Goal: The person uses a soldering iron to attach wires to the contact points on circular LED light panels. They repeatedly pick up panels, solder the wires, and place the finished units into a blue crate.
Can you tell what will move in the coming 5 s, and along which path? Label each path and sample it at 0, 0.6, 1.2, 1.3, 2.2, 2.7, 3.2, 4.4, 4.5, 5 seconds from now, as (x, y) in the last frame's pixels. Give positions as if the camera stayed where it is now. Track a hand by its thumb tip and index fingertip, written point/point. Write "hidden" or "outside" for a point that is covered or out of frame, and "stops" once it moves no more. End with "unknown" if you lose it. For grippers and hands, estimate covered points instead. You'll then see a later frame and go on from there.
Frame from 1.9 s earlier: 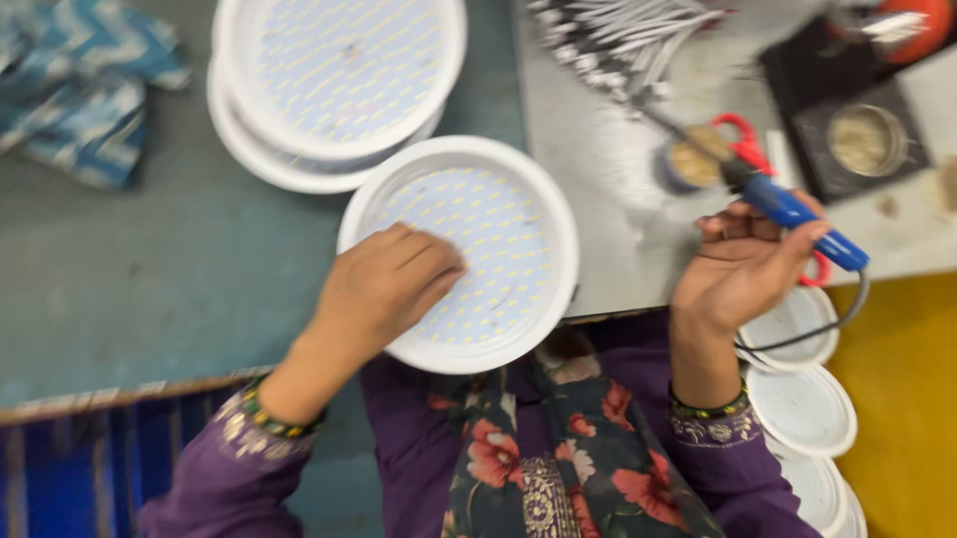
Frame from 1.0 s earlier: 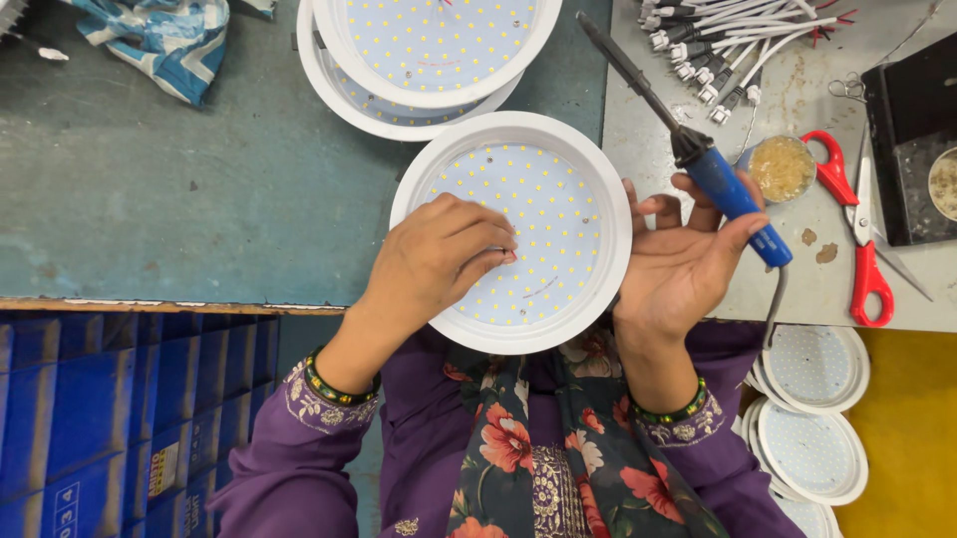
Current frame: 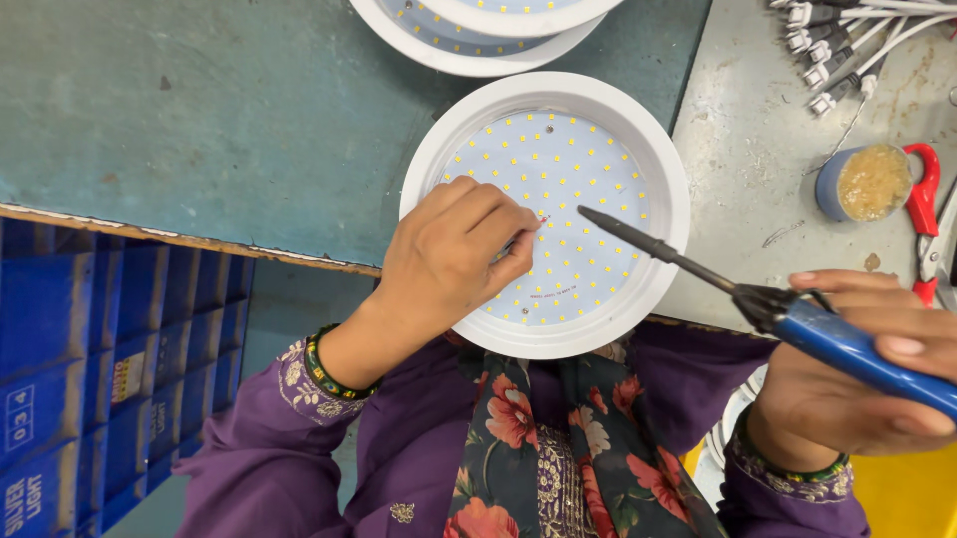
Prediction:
round white LED light panel: (544, 215) (544, 215) (544, 215) (544, 215) (544, 215) (544, 215) (544, 215) (544, 215) (544, 215) (510, 210)
blue-handled soldering iron: (781, 314) (736, 299) (727, 296) (727, 296) (714, 304) (751, 307) (716, 308) (877, 304) (926, 307) outside
left hand: (530, 231)/(523, 227) (526, 232)/(520, 224) (529, 236)/(520, 227) (530, 236)/(520, 227) (524, 236)/(517, 228) (524, 235)/(517, 227) (525, 235)/(516, 228) (531, 218)/(523, 192) (531, 185)/(531, 138) (599, 108)/(594, 75)
right hand: (923, 432)/(884, 338) (855, 390)/(844, 310) (847, 384)/(835, 304) (846, 386)/(836, 306) (804, 384)/(806, 311) (881, 427)/(857, 319) (807, 390)/(813, 314) outside/(931, 320) outside/(936, 327) outside

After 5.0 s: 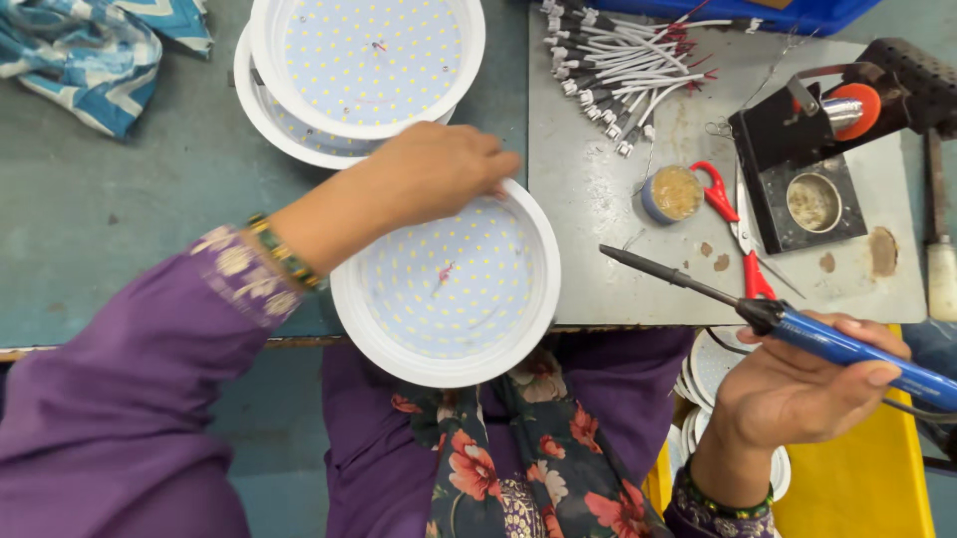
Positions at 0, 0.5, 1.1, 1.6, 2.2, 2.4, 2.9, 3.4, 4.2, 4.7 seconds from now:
round white LED light panel: (446, 275) (444, 241) (438, 262) (438, 262) (441, 262) stops
blue-handled soldering iron: (783, 323) (777, 272) (756, 295) (721, 293) (607, 228) (593, 217) (634, 236) (682, 325) (584, 312) (579, 312)
left hand: (498, 192)/(490, 171) (349, 240)/(315, 196) (371, 130)/(365, 124) (436, 260)/(436, 251) (444, 273)/(445, 260) (442, 274)/(444, 264) (437, 277)/(440, 266) (428, 284)/(436, 266) stops
right hand: (902, 378)/(856, 329) (870, 346)/(828, 292) (844, 352)/(790, 299) (812, 346)/(759, 299) (694, 263)/(659, 233) (660, 251)/(627, 220) (705, 271)/(665, 244) (767, 391)/(717, 334) (640, 344)/(636, 308) (629, 343)/(628, 308)

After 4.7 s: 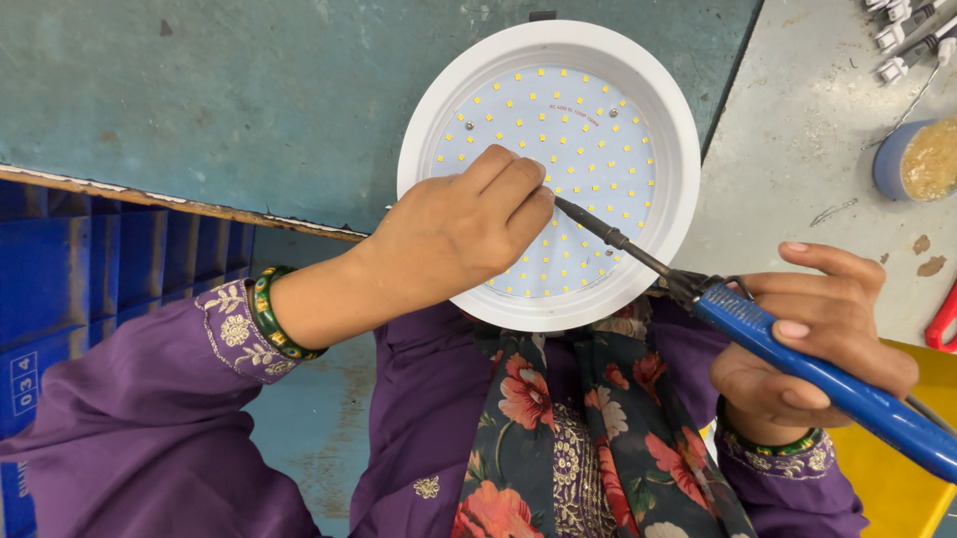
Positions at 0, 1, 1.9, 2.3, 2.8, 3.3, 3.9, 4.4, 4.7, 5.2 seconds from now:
blue-handled soldering iron: (733, 311) (701, 336) (782, 300) (721, 308) (664, 336) (668, 342) (647, 335) (679, 339) (759, 324) outside
left hand: (517, 218)/(536, 191) (513, 219)/(526, 197) (530, 216)/(538, 195) (529, 208)/(529, 196) (525, 214)/(526, 196) (524, 210)/(525, 195) (527, 213)/(530, 193) (518, 209)/(525, 194) (519, 214)/(524, 202) (554, 229)/(565, 215)
right hand: (811, 387)/(813, 326) (736, 374)/(743, 337) (898, 362)/(886, 312) (834, 360)/(839, 311) (791, 404)/(808, 346) (801, 419)/(812, 361) (785, 403)/(801, 345) (826, 407)/(836, 346) (928, 400)/(913, 336) outside

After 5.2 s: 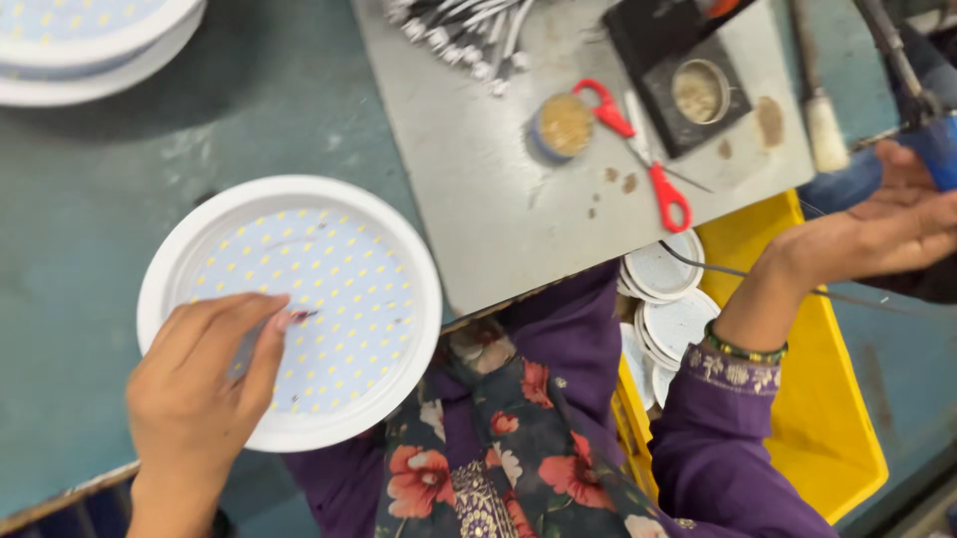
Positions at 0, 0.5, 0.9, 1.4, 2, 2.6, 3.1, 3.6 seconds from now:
round white LED light panel: (290, 312) (290, 312) (285, 307) (288, 382) hidden hidden hidden hidden
blue-handled soldering iron: (927, 127) hidden hidden hidden hidden hidden outside hidden
left hand: (285, 311)/(278, 298) (352, 445)/(319, 397) (315, 424)/(333, 416) (330, 432)/(338, 426) outside outside (214, 526)/(209, 535) (265, 529)/(270, 525)
right hand: outside/(912, 167) outside outside outside/(627, 6) (690, 116)/(677, 114) (687, 234)/(673, 220) (526, 346)/(534, 332) (535, 342)/(546, 334)

